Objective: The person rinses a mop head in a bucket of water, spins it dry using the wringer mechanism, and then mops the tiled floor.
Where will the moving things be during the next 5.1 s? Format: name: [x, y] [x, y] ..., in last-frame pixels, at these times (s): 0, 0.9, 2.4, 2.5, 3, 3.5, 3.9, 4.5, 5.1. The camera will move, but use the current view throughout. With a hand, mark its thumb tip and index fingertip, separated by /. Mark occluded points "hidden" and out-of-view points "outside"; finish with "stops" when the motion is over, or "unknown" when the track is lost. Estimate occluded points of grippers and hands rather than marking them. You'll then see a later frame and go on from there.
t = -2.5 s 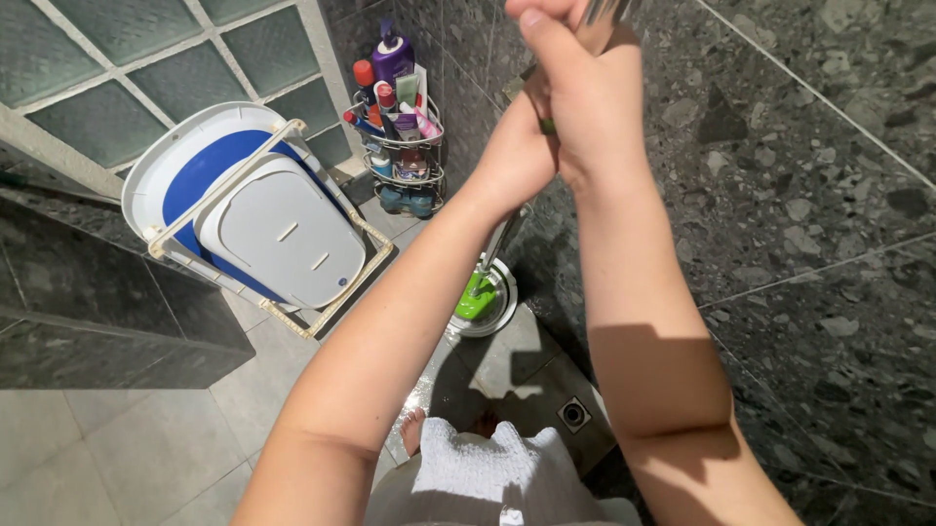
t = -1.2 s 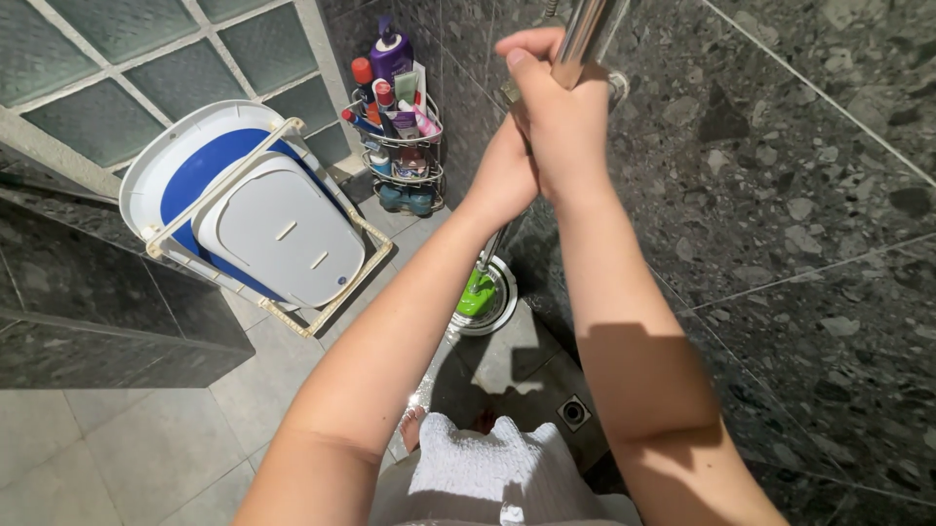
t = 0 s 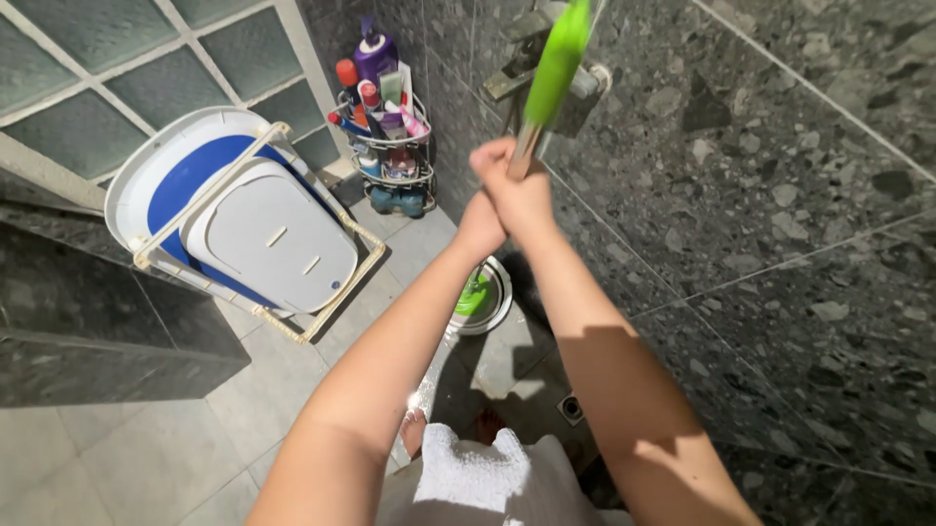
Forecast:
spin mop with steel pole and green grip: [507, 197] [483, 218] [516, 171] [512, 183] [504, 232] [501, 229] [495, 220] [505, 191] [513, 161]
left hand: [530, 193]/[530, 156] [495, 199]/[511, 176] [533, 166]/[532, 137] [530, 176]/[530, 150] [518, 241]/[524, 225] [515, 239]/[521, 227] [511, 233]/[515, 219] [526, 190]/[525, 161] [536, 155]/[536, 135]
right hand: [478, 158]/[481, 159] [456, 205]/[453, 205] [486, 116]/[491, 120] [484, 134]/[487, 138] [480, 214]/[478, 214] [476, 212]/[473, 213] [471, 204]/[468, 205] [477, 150]/[474, 153] [493, 102]/[491, 107]

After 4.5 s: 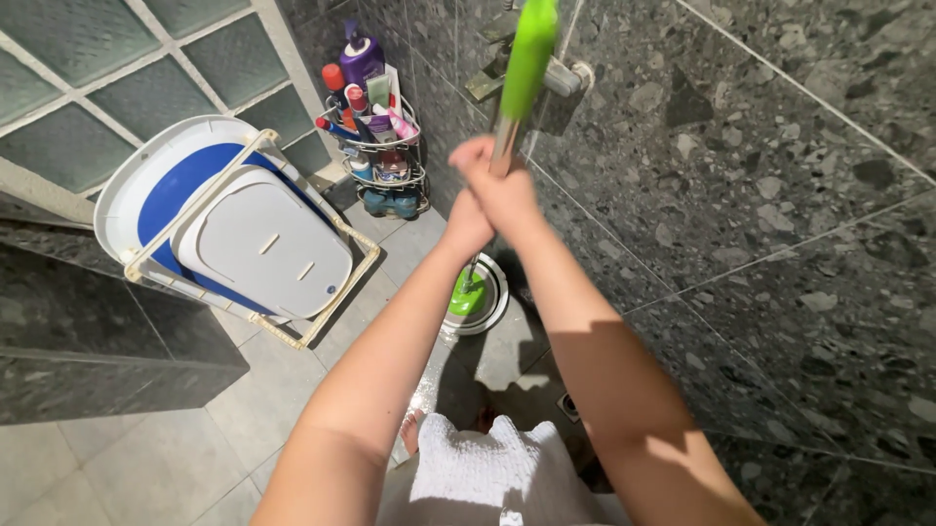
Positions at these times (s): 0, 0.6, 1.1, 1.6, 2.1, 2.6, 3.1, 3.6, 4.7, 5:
spin mop with steel pole and green grip: [493, 197] [499, 167] [489, 225] [484, 232] [510, 162] [504, 195] [493, 235] [494, 204] [488, 231] [513, 181]
left hand: [515, 195]/[513, 165] [522, 160]/[522, 140] [509, 224]/[516, 197] [502, 228]/[511, 197] [532, 159]/[529, 139] [523, 193]/[524, 171] [508, 246]/[510, 236] [515, 198]/[518, 173] [506, 219]/[518, 196] [538, 182]/[536, 157]
right hand: [463, 158]/[460, 161] [476, 110]/[474, 115] [462, 205]/[459, 207] [457, 217]/[453, 219] [477, 94]/[471, 100] [480, 152]/[480, 158] [468, 221]/[465, 223] [461, 168]/[455, 171] [460, 214]/[455, 216] [483, 118]/[478, 128]

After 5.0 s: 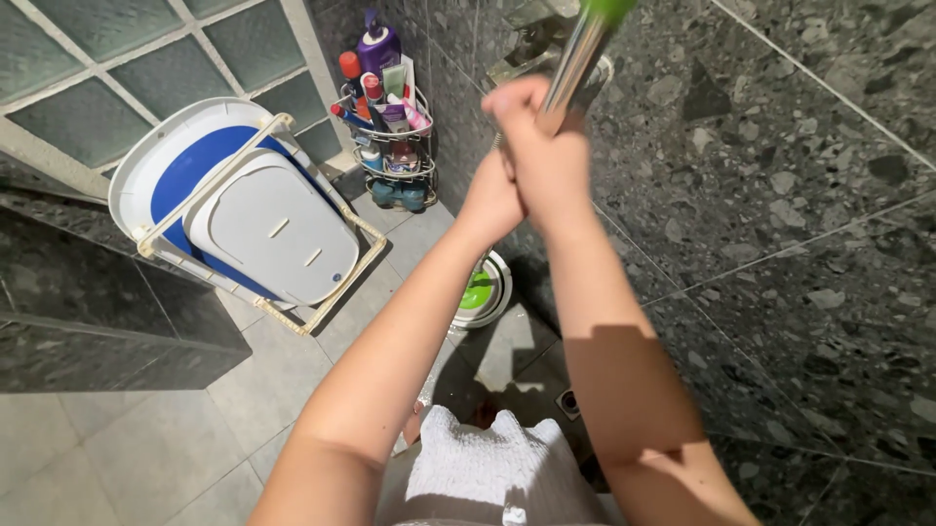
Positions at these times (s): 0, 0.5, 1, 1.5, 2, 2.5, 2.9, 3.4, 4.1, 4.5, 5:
spin mop with steel pole and green grip: [525, 168] [509, 187] [497, 223] [524, 163] [498, 213] [509, 214] [513, 216] [502, 220] [501, 225] [522, 167] [513, 156]
left hand: [549, 172]/[548, 148] [529, 186]/[529, 160] [499, 190]/[522, 170] [550, 162]/[548, 138] [511, 224]/[514, 205] [518, 229]/[521, 216] [521, 233]/[524, 223] [512, 236]/[515, 223] [510, 238]/[513, 227] [536, 173]/[534, 155] [536, 151]/[533, 128]
right hand: [499, 103]/[494, 113] [482, 143]/[480, 150] [464, 206]/[463, 207] [497, 90]/[492, 96] [470, 195]/[466, 197] [482, 194]/[479, 200] [488, 195]/[485, 203] [477, 204]/[473, 208] [476, 209]/[473, 213] [495, 110]/[487, 124] [490, 85]/[485, 101]

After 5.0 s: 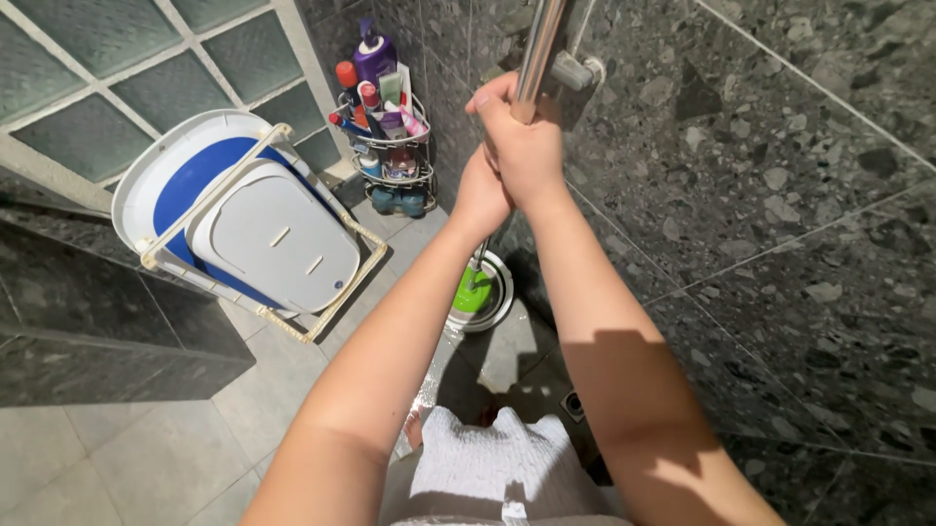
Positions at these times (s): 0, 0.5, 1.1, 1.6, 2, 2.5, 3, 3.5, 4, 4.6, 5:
spin mop with steel pole and green grip: [509, 165] [500, 190] [493, 228] [492, 235] [496, 231] [502, 231] [504, 231] [507, 232] [507, 233] [513, 180] [510, 169]
left hand: [531, 159]/[528, 137] [517, 191]/[516, 173] [509, 239]/[515, 220] [508, 245]/[514, 226] [508, 243]/[513, 226] [512, 243]/[518, 232] [515, 244]/[521, 231] [516, 246]/[522, 234] [517, 248]/[524, 229] [530, 183]/[527, 155] [538, 170]/[536, 150]
right hand: [483, 98]/[479, 113] [470, 144]/[470, 158] [467, 215]/[464, 218] [465, 223]/[463, 224] [469, 220]/[466, 221] [475, 216]/[473, 219] [477, 216]/[475, 219] [480, 217]/[477, 219] [481, 218]/[478, 221] [483, 133]/[478, 141] [480, 111]/[478, 118]

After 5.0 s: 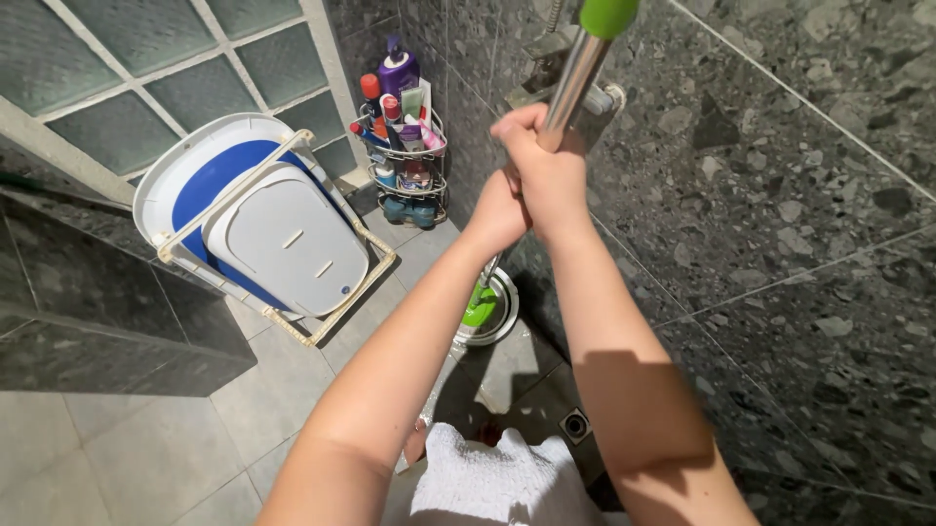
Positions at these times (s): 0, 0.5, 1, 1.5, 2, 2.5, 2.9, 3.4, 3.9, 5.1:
spin mop with steel pole and green grip: [529, 183] [520, 186] [508, 224] [506, 236] [500, 233] [507, 227] [517, 232] [514, 233] [493, 223] [130, 335]
white and green spin-mop bucket: [481, 307] [481, 307] [481, 307] [481, 307] [481, 307] [475, 295] [470, 294] [469, 299] [455, 313] outside
left hand: [555, 185]/[554, 166] [538, 188]/[538, 176] [478, 258]/[478, 230] [447, 288]/[441, 278] [462, 289]/[437, 276] [446, 292]/[439, 284] [470, 287]/[465, 277] [478, 290]/[475, 253] [493, 258]/[487, 254] [226, 379]/[239, 367]
right hand: [505, 125]/[503, 132] [499, 133]/[498, 145] [484, 221]/[484, 222] [480, 261]/[483, 263] [475, 258]/[479, 262] [479, 253]/[483, 256] [484, 269]/[480, 260] [476, 284]/[476, 275] [458, 302]/[457, 285] [201, 432]/[220, 412]

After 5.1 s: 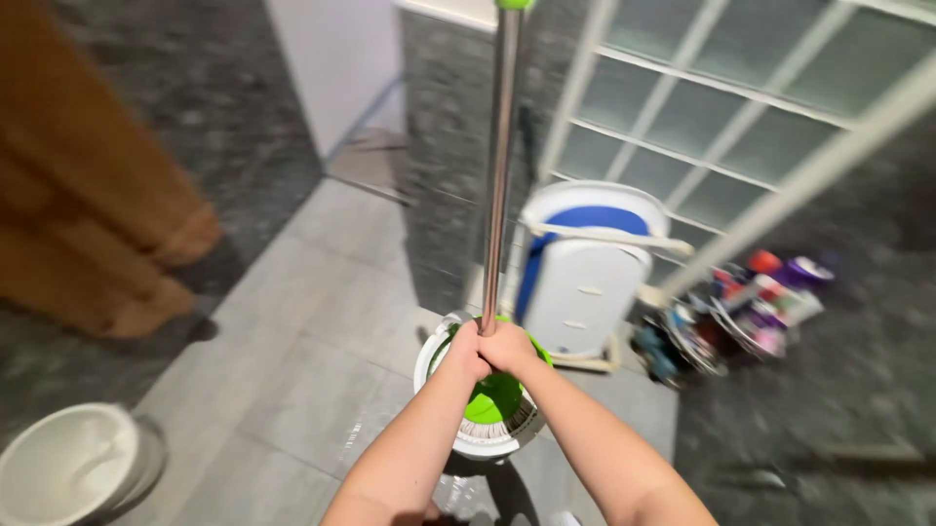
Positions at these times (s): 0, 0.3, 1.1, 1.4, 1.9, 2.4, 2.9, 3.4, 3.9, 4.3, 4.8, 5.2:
spin mop with steel pole and green grip: [494, 248] [406, 219] [319, 109] [351, 83] [416, 44] [494, 6] [571, 3] outside outside outside outside outside
white and green spin-mop bucket: [484, 387] [375, 340] [274, 157] [269, 96] [323, 43] outside outside outside outside outside outside outside
left hand: [487, 319]/[500, 322] [405, 280]/[418, 279] [334, 179]/[340, 176] [348, 143]/[354, 142] [393, 108]/[400, 108] [454, 52]/[459, 55] [515, 47]/[517, 52] [537, 34]/[539, 37] [545, 37]/[550, 38] [541, 29]/[546, 30] [534, 0]/outside [533, 7]/[537, 7]
right hand: [471, 334]/[480, 335] [381, 295]/[394, 294] [301, 171]/[315, 177] [312, 126]/[326, 134] [363, 87]/[372, 93] [437, 41]/[443, 48] [498, 33]/[502, 37] [518, 13]/[522, 21] [529, 8]/[536, 18] outside/[533, 6] outside outside

